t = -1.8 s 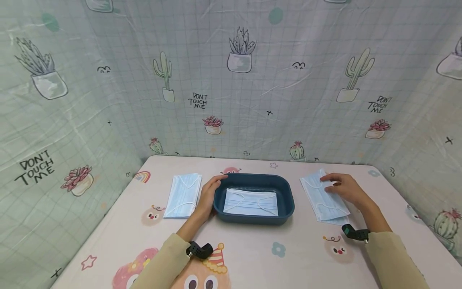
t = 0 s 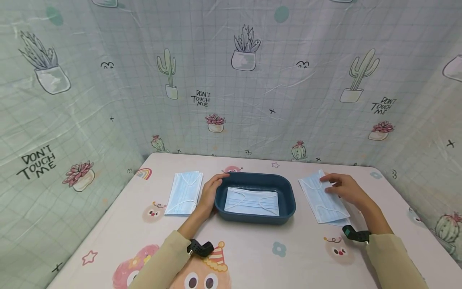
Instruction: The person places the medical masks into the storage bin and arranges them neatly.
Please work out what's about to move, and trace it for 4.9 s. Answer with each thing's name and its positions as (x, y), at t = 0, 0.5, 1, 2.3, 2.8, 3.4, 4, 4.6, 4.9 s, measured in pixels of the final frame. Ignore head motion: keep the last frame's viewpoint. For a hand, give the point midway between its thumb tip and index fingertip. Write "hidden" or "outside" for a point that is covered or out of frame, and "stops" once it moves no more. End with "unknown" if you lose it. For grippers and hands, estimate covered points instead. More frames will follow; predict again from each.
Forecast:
light blue medical mask: (323, 197) (323, 195) (322, 193) (306, 177) (281, 175) (261, 184) (255, 197) stops
right hand: (321, 185) (320, 182) (319, 179) (303, 165) (278, 162) (254, 172) (246, 187) stops

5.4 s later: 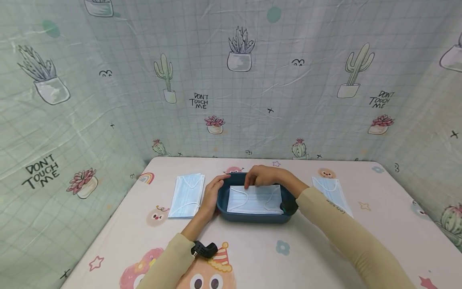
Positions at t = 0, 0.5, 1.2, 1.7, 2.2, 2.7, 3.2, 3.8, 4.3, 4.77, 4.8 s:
right hand: (251, 187) (249, 189) (251, 181) (275, 172) (307, 170) (318, 173) (332, 177) (338, 184) (338, 187) stops

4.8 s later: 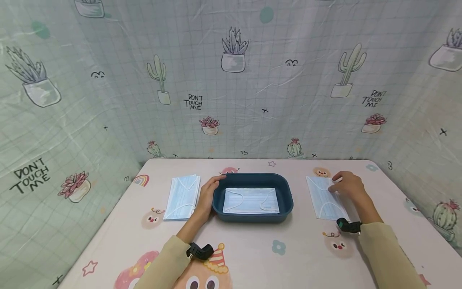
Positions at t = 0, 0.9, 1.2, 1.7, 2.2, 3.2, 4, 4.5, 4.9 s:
light blue medical mask: (326, 197) (328, 200) (327, 199) (326, 192) (323, 190) (321, 186) (320, 180) stops
right hand: (333, 187) (332, 186) (329, 182) (328, 174) (322, 174) (321, 170) (318, 165) stops

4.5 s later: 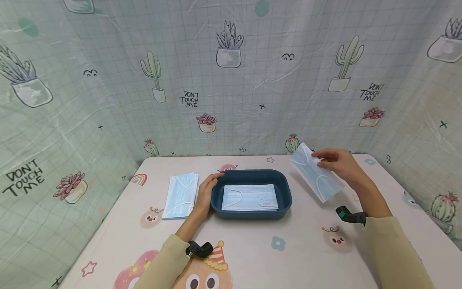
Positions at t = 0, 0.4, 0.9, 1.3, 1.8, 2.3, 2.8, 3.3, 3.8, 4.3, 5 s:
light blue medical mask: (316, 173) (315, 173) (311, 172) (310, 172) (308, 171) (308, 172) (307, 172) (306, 176) (301, 176) (293, 176) (272, 174)
right hand: (315, 159) (313, 158) (312, 159) (311, 159) (309, 159) (308, 159) (307, 159) (305, 160) (300, 162) (293, 166) (268, 167)

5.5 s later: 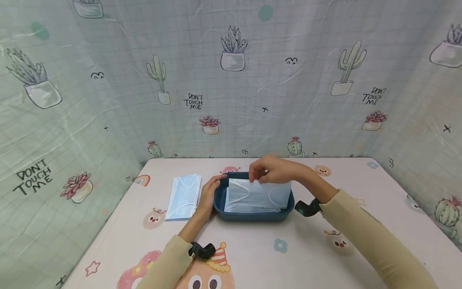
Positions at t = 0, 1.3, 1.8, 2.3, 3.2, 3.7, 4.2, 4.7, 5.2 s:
light blue medical mask: (259, 193) (252, 197) stops
right hand: (254, 183) (250, 183) (250, 185) (247, 186) (246, 185) (249, 179) (264, 169) (275, 165) (279, 167)

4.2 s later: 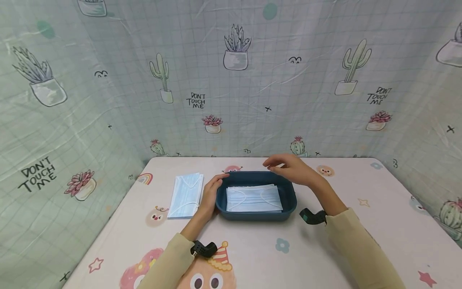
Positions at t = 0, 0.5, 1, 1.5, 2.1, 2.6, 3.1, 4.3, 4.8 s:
right hand: (266, 167) (278, 164) (282, 166) (277, 169) (276, 173) stops

